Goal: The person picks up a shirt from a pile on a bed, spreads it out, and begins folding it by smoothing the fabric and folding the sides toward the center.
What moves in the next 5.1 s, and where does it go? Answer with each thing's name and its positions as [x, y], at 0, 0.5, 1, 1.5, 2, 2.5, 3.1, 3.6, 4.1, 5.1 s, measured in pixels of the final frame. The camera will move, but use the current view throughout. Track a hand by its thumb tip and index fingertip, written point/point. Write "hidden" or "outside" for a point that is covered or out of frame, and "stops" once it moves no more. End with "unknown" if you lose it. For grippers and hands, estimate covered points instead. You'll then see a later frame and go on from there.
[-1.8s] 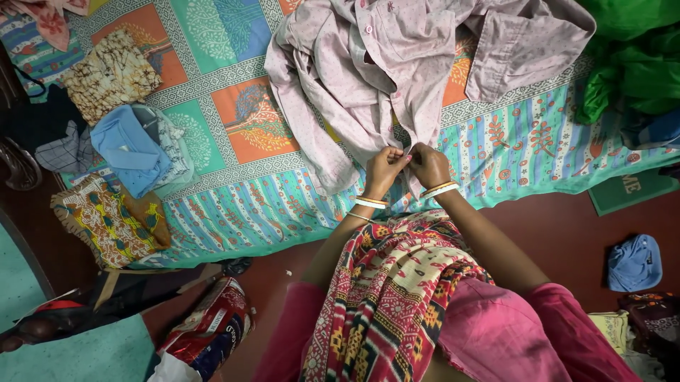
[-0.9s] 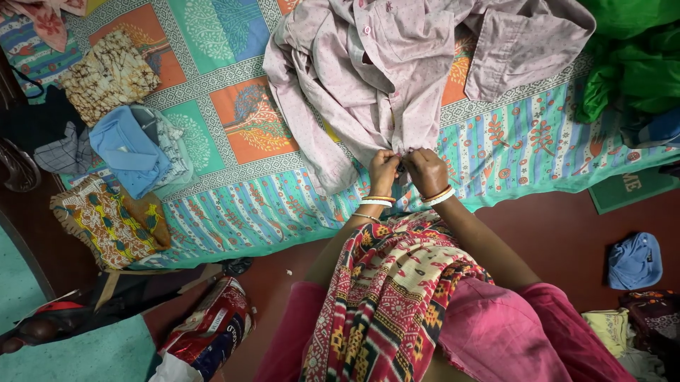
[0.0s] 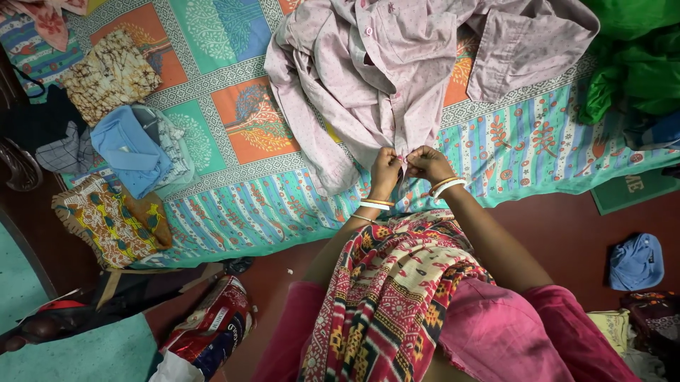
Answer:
left hand: [401, 157]/[395, 154] [404, 172]/[399, 165] [392, 140]/[392, 130] [394, 140]/[391, 137] [399, 146]/[399, 141] [399, 146]/[397, 142] [395, 144]/[394, 140] [400, 141]/[394, 143] [397, 139]/[393, 140] [350, 43]/[347, 14]
right hand: [411, 156]/[412, 157] [405, 139]/[404, 130] [396, 143]/[406, 131] [406, 137]/[409, 129] [408, 145]/[409, 144] [404, 146]/[410, 142] [404, 146]/[405, 142] [401, 147]/[408, 143] [402, 142]/[408, 142] [450, 61]/[462, 29]

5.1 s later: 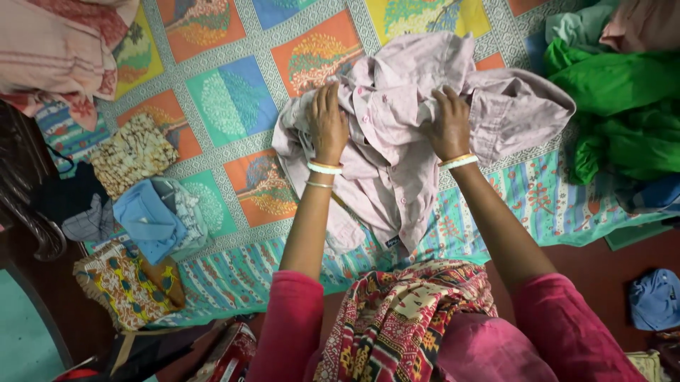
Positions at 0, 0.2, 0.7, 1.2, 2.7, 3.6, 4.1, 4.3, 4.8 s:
pale pink button-up shirt: [398, 136] [397, 142] [401, 158] [399, 164] [382, 163] stops
left hand: [341, 114]/[337, 92] [335, 122]/[337, 114] [337, 208]/[339, 203] [340, 147]/[329, 138] [319, 166]/[316, 141] [297, 157]/[293, 138] [288, 186]/[282, 169] [278, 188]/[276, 173] [282, 194]/[283, 179]
right hand: [430, 123]/[436, 99] [427, 126]/[424, 111] [427, 210]/[421, 201] [394, 135]/[396, 122] [408, 136]/[402, 121] [424, 134]/[415, 110] [410, 173]/[410, 160] [399, 186]/[393, 174] [382, 164]/[376, 153]

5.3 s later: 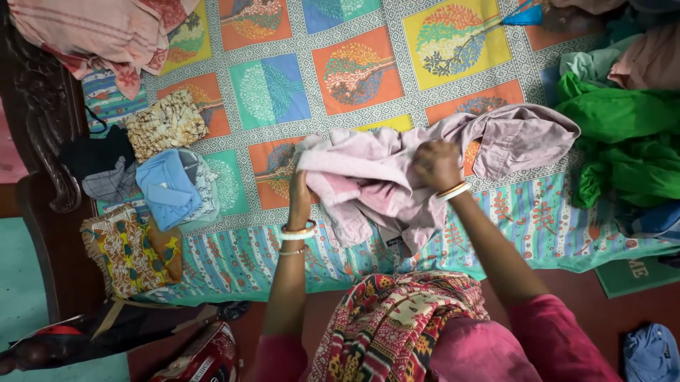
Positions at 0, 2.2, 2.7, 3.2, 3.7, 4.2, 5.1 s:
pale pink button-up shirt: [404, 172] [548, 13] [439, 39] [376, 111] [360, 108] [361, 111] [366, 130]
left hand: [308, 171]/[311, 160] outside outside [311, 161]/[299, 150] [394, 203]/[394, 182] [377, 217]/[376, 210] [347, 246]/[342, 239]

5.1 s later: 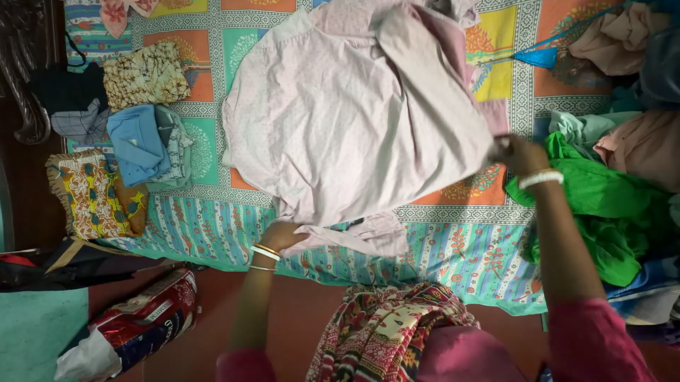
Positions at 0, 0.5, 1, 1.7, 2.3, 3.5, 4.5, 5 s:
pale pink button-up shirt: [356, 122] [347, 146] [352, 144] [357, 143] [357, 143] [363, 139] [365, 131] [384, 131]
left hand: [309, 236]/[307, 227] [308, 216]/[305, 208] [351, 177]/[314, 151] [358, 178]/[313, 146] [359, 178]/[313, 146] [245, 65]/[246, 65] [324, 164]/[315, 146] [404, 221]/[411, 198]
right hand: [490, 158]/[499, 142] [466, 187]/[472, 178] [495, 134]/[494, 132] [527, 135]/[531, 127] [515, 48]/[516, 48] [458, 76]/[461, 70] [498, 182]/[514, 169] [489, 212]/[500, 206]

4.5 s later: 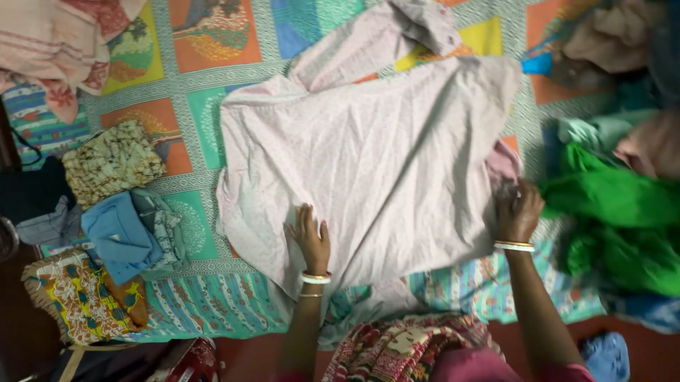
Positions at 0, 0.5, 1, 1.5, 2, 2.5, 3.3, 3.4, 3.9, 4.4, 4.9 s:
pale pink button-up shirt: [356, 175] [376, 171] [379, 178] [377, 186] [374, 189] [376, 189] [380, 187] [379, 187] [382, 196] [378, 197] [383, 190]
left hand: [322, 219]/[309, 204] [420, 258]/[422, 235] [416, 277]/[416, 258] [424, 276]/[420, 253] [444, 239]/[442, 235] [429, 267]/[426, 253] [426, 273]/[424, 253] [426, 273]/[425, 251] [429, 269]/[427, 248] [428, 265]/[429, 248] [453, 267]/[454, 240]
right hand: [504, 195]/[517, 181] [502, 225]/[511, 217] [522, 253]/[524, 251] [486, 214]/[486, 211] [485, 216]/[480, 200] [496, 279]/[493, 267] [503, 166]/[507, 160] [500, 161]/[498, 154] [503, 146]/[505, 128] [477, 123]/[490, 94] [537, 62]/[531, 59]

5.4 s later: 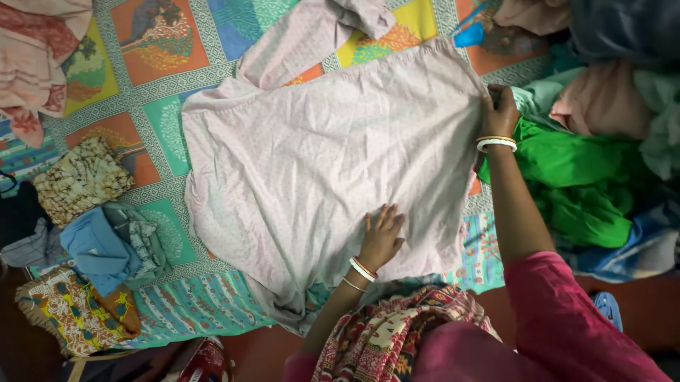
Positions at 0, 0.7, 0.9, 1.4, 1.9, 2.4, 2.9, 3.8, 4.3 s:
pale pink button-up shirt: [329, 170] [332, 156] [333, 157] [343, 160] [327, 165] [316, 158] [318, 153] [330, 147] [334, 147]
left hand: [401, 241]/[403, 218] [399, 246]/[397, 225] [399, 250]/[396, 229] [399, 257]/[395, 236] [259, 261]/[243, 258] [236, 267]/[238, 266] [249, 256]/[247, 256] [195, 185]/[201, 184] [192, 156]/[201, 164]
right hand: [478, 101]/[485, 91] [470, 119]/[484, 116] [485, 106]/[493, 103] [470, 181]/[475, 171] [456, 192]/[469, 173] [311, 233]/[296, 214] [301, 210]/[294, 181] [294, 215]/[296, 177] [292, 219]/[295, 180]

